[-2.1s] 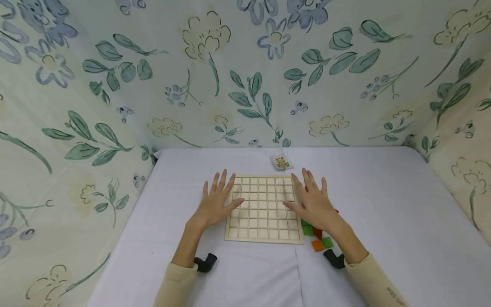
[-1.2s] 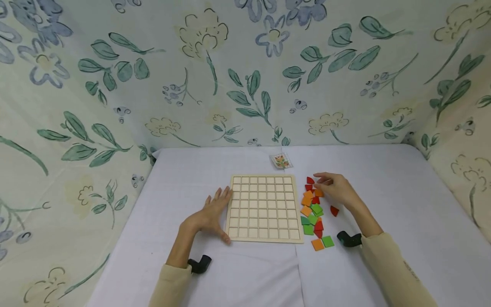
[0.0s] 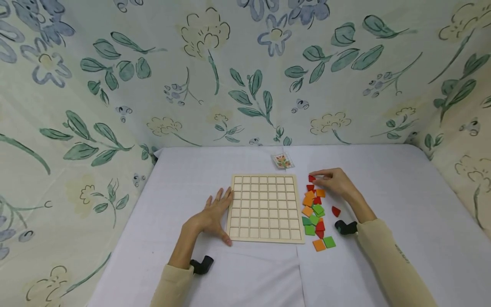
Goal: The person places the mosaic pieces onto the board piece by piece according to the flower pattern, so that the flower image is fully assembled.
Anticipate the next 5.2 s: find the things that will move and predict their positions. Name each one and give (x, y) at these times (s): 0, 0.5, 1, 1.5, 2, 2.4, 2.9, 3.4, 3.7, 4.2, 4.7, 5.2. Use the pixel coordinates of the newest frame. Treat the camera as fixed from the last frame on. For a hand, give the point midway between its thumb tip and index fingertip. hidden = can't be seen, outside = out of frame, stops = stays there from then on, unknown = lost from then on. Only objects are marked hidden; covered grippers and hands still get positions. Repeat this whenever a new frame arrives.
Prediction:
red quarter-circle tile: (311, 178) (310, 178) (311, 179) (312, 179) (311, 177) (288, 178) (273, 185) stops
right hand: (317, 178) (315, 180) (318, 180) (319, 180) (318, 178) (294, 178) (278, 185) stops

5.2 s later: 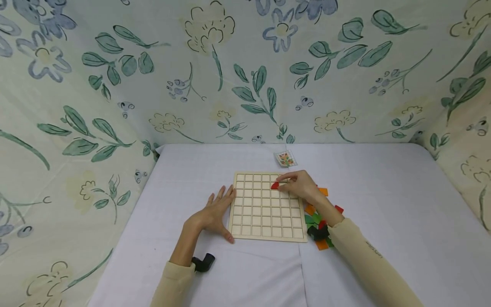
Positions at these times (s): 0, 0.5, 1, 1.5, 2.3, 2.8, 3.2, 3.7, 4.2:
red triangle tile: hidden hidden hidden hidden (316, 189) (316, 189) (317, 188) (315, 184) (275, 184)
right hand: (282, 184) (315, 184) (322, 188) (330, 192) (321, 191) (321, 191) (324, 189) (320, 186) (280, 186)

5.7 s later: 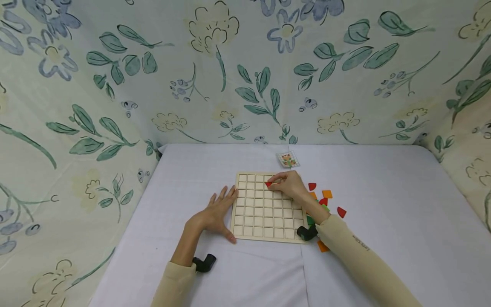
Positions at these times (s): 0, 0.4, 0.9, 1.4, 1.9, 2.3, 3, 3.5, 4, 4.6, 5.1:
right hand: (272, 186) (281, 182) (317, 183) (320, 187) (317, 187) (318, 188) (318, 189) (314, 188) stops

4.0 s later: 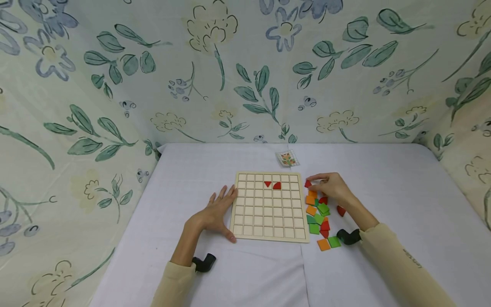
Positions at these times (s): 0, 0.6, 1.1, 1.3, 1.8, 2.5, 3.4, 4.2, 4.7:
red quarter-circle tile: (308, 183) (308, 183) (308, 183) (308, 183) (308, 181) (268, 183) (261, 185) stops
right hand: (313, 184) (313, 184) (313, 184) (313, 184) (311, 183) (270, 186) (266, 187) (263, 186) (288, 183)

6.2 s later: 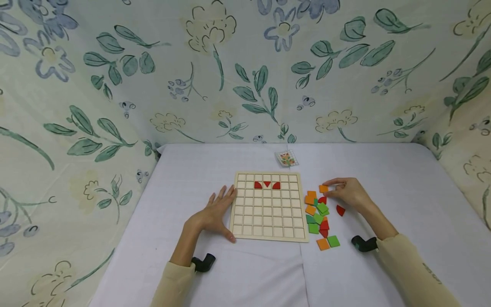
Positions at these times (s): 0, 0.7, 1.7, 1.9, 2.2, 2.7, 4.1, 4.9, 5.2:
orange square tile: (324, 188) (311, 184) (279, 194) stops
orange square tile: (309, 200) (309, 200) hidden hidden hidden hidden (309, 199) (309, 197) (299, 194)
right hand: (330, 190) (316, 186) (285, 195) (285, 194) (284, 194) (282, 194) (316, 201) (315, 198) (305, 195)

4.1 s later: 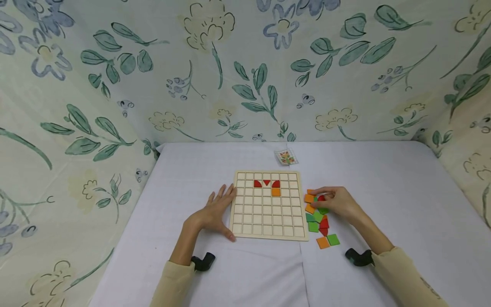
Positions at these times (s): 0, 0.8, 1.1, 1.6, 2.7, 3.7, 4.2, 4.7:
orange square tile: (309, 198) (308, 196) (298, 193) (276, 192) (270, 191) stops
right hand: (316, 199) (315, 197) (305, 194) (281, 193) (273, 192) (272, 192) (275, 190) (307, 189)

